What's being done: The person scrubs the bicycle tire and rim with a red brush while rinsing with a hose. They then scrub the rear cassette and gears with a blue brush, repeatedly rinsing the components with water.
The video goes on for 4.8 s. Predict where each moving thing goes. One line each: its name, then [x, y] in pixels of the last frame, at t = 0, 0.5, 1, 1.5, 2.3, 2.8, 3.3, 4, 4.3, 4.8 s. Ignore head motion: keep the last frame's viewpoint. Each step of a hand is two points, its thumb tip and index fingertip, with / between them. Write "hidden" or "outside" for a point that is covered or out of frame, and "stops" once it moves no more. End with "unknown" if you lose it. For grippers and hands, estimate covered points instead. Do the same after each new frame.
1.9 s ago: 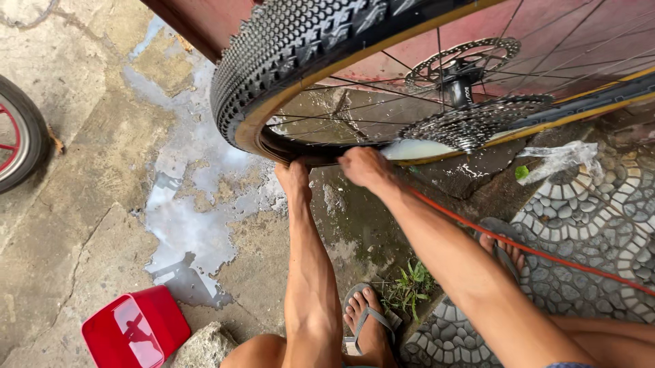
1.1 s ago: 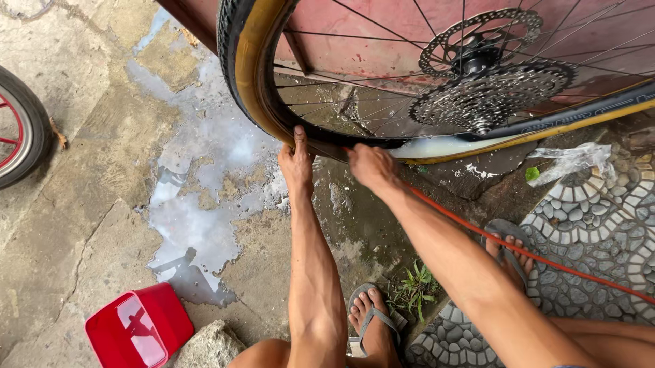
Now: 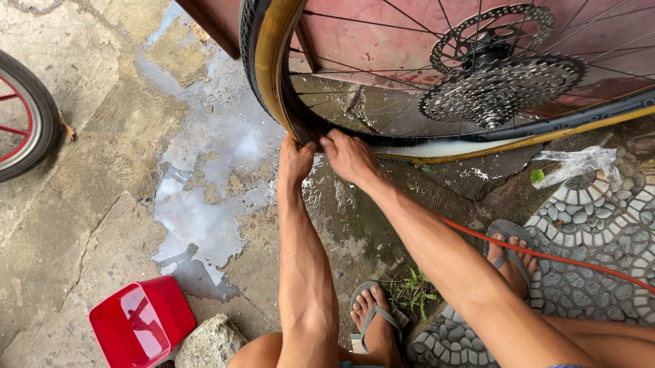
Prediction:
bicycle wheel with tan-wall tire: [481, 59] [474, 64] [468, 64] [466, 64] [474, 66] [473, 64] [473, 63] [477, 62] [477, 62] [483, 68]
orange water hose: [496, 242] [497, 239] [496, 237] [500, 245] [504, 243] [501, 246] [503, 246] [504, 250] [502, 244] [457, 160]
left hand: [311, 144]/[308, 135] [308, 148]/[306, 136] [307, 150]/[292, 122] [305, 143]/[296, 127] [300, 151]/[297, 128] [301, 148]/[293, 121] [299, 146]/[295, 125] [299, 144]/[291, 118] [300, 144]/[291, 117] [318, 141]/[303, 133]
right hand: [332, 144]/[334, 147] [319, 144]/[323, 153] [317, 141]/[321, 149] [301, 138]/[305, 152] [328, 152]/[332, 162] [332, 155]/[336, 165] [328, 150]/[333, 160] [324, 152]/[328, 160] [327, 152]/[332, 159] [453, 158]/[467, 168]

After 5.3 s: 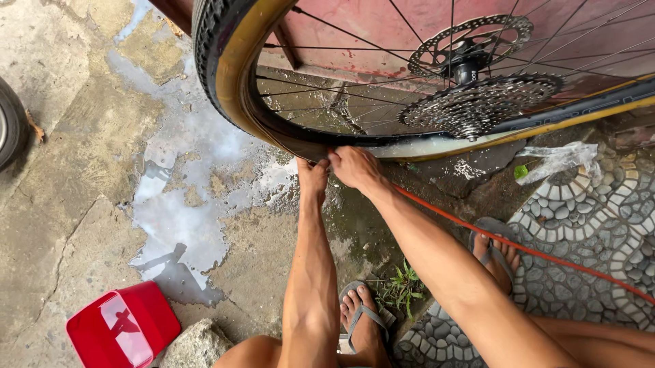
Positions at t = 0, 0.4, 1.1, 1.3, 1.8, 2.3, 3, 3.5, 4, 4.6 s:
bicycle wheel with tan-wall tire: [461, 63] [464, 63] [471, 64] [472, 63] [472, 63] [476, 59] [497, 57] [488, 62] stops
orange water hose: [486, 233] [475, 147] [510, 241] [469, 150] [546, 206] [421, 167] [542, 155] [553, 143] [540, 126] [389, 216]
left hand: [326, 158]/[314, 141] [327, 156]/[316, 145] [326, 151]/[316, 142] [327, 151]/[314, 143] [331, 149]/[316, 141] [276, 143]/[265, 122] [274, 88]/[202, 72] [347, 113]/[320, 98] [383, 132]/[383, 130] [382, 150]/[392, 148]
right hand: [335, 155]/[342, 163] [465, 150]/[479, 154] [374, 159]/[378, 166] [463, 151]/[477, 163] [487, 158]/[495, 164] [425, 170]/[425, 170] [563, 177]/[556, 149] [573, 165]/[565, 137] [558, 145]/[557, 114] [392, 227]/[384, 205]

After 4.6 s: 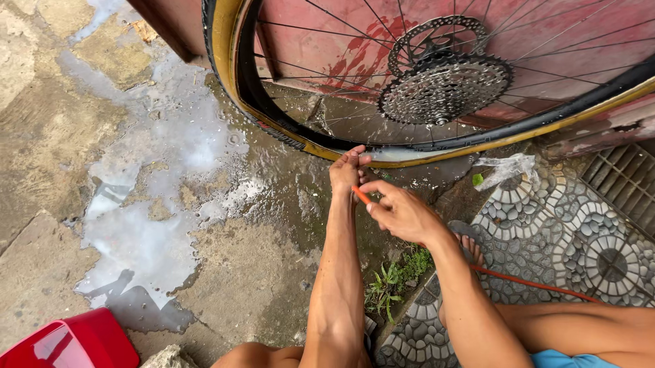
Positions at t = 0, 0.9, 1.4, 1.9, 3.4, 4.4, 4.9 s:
orange water hose: [366, 200] [546, 221] [549, 201] [568, 278] [565, 303] [515, 250] [503, 246]
left hand: [353, 152]/[363, 150] [543, 146]/[542, 156] [449, 202]/[438, 204] [438, 162]/[434, 178] [473, 221]/[469, 217] [432, 131]/[415, 151] [418, 153]/[403, 170]
right hand: [370, 209]/[361, 192] outside outside outside [538, 204]/[539, 201] [524, 219]/[521, 211] [529, 210]/[526, 206]

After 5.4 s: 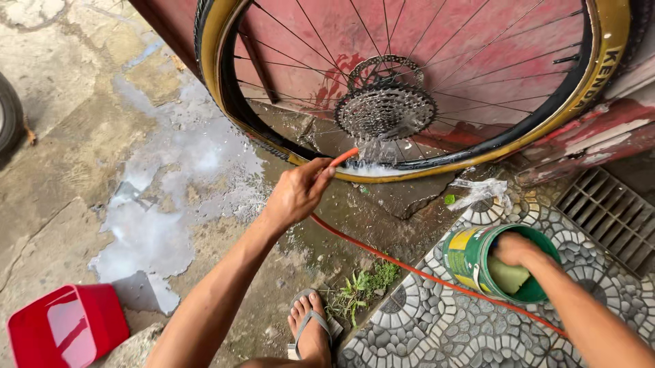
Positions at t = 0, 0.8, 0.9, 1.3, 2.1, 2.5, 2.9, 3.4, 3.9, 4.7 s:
orange water hose: [394, 261] [402, 233] [401, 238] [401, 235] [405, 230] [400, 242] [407, 237] [409, 235] [432, 239] [407, 240]
blue scrub brush: hidden [421, 133] [425, 141] [429, 148] [429, 155] [420, 127] [435, 110] [425, 133] [584, 242] hidden
left hand: [330, 170]/[329, 165] [361, 109]/[344, 92] [362, 107]/[345, 90] [367, 97]/[344, 97] [372, 91]/[343, 86] [371, 128]/[361, 107] [379, 110]/[378, 73] [374, 112]/[373, 72] [369, 113]/[371, 67] [345, 128]/[348, 84]
right hand: [483, 248]/[485, 242] [416, 128]/[420, 130] [416, 133]/[424, 133] [418, 132]/[425, 128] [420, 143]/[429, 136] [411, 121]/[419, 118] [426, 108]/[432, 111] [418, 131]/[425, 121] [557, 237]/[566, 236] [495, 275]/[505, 271]

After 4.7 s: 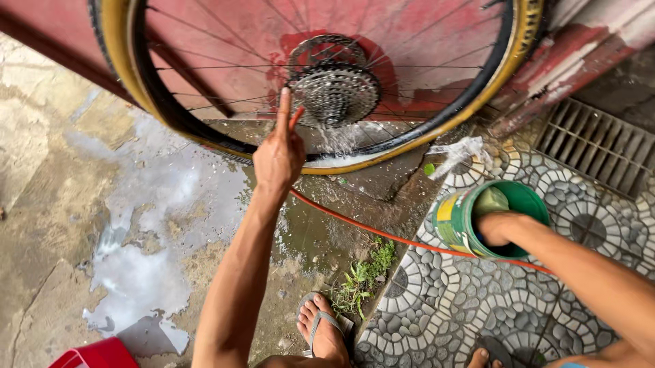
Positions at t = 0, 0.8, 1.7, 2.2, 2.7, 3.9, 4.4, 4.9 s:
orange water hose: [379, 233] [367, 234] [362, 232] [367, 232] [366, 238] [374, 239] [370, 237] [368, 234]
blue scrub brush: hidden [363, 127] [342, 95] [344, 101] [366, 134] [517, 211] [487, 201] [456, 192]
left hand: [292, 135]/[280, 92] [300, 111]/[277, 87] [308, 118]/[295, 115] [315, 123]/[313, 107] [310, 134]/[316, 95] [301, 141]/[297, 112] [300, 136]/[295, 99] [287, 121]/[273, 100]
right hand: [479, 243]/[490, 237] [354, 127]/[365, 120] [344, 116]/[353, 116] [343, 112]/[350, 106] [357, 134]/[364, 131] [512, 218]/[524, 218] [483, 253]/[488, 246] [463, 197]/[465, 186]

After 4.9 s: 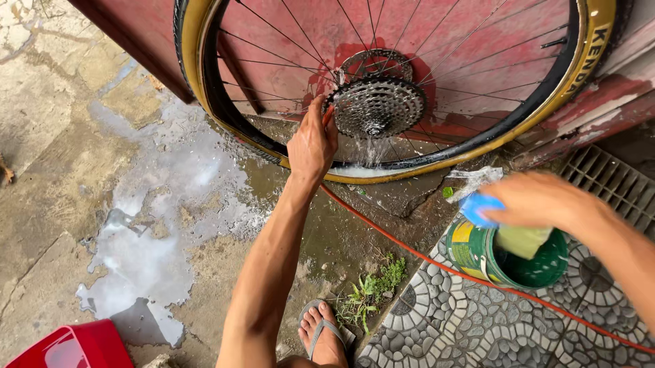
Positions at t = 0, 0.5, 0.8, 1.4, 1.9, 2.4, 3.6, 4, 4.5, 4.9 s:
orange water hose: [394, 240] [393, 237] [391, 238] [391, 238] [391, 233] [387, 238] [390, 239] [390, 244] [383, 236] [379, 235]
blue scrub brush: [483, 211] [403, 130] [377, 112] [415, 133] [414, 128] [421, 125] [355, 105] [430, 95] [379, 110] [392, 119]
left hand: [329, 121]/[319, 98] [333, 108]/[321, 112] [333, 104]/[321, 108] [336, 103]/[321, 109] [336, 104]/[322, 105] [335, 103]/[321, 104] [337, 97]/[328, 99] [336, 113]/[325, 115] [300, 115]/[292, 105] [321, 111]/[313, 101]
right hand: [491, 216]/[492, 206] [395, 136]/[401, 128] [378, 123]/[378, 121] [404, 139]/[408, 128] [399, 144]/[406, 131] [401, 136]/[411, 124] [350, 116]/[364, 114] [411, 102]/[421, 96] [367, 129]/[372, 124] [379, 128]/[386, 119]

